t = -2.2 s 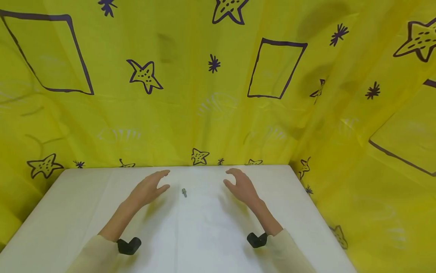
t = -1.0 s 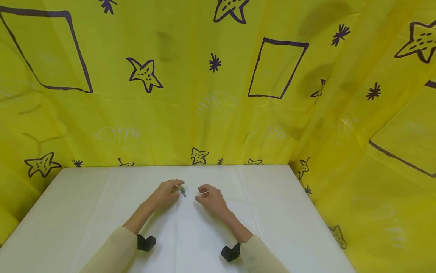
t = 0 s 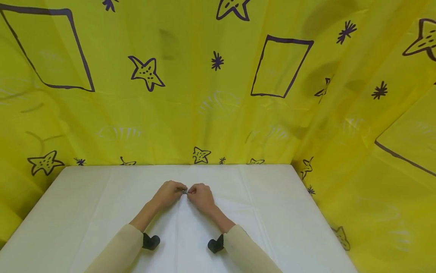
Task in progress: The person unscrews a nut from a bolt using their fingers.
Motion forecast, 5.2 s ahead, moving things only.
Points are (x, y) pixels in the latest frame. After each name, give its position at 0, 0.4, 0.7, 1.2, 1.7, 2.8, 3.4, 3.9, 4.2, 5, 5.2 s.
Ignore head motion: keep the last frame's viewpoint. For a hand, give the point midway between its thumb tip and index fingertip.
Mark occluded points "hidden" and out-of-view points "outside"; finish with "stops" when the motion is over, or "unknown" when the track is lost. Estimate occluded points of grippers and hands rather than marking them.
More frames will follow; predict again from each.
small silver bolt: (185, 191) (186, 191) (187, 188) (190, 182) (195, 176) (200, 175) stops
small silver nut: (185, 191) (185, 191) (186, 188) (189, 182) (194, 176) (201, 175) stops
left hand: (187, 191) (188, 191) (189, 189) (192, 183) (196, 177) (203, 177) stops
right hand: (191, 195) (192, 193) (193, 191) (196, 183) (201, 176) stops

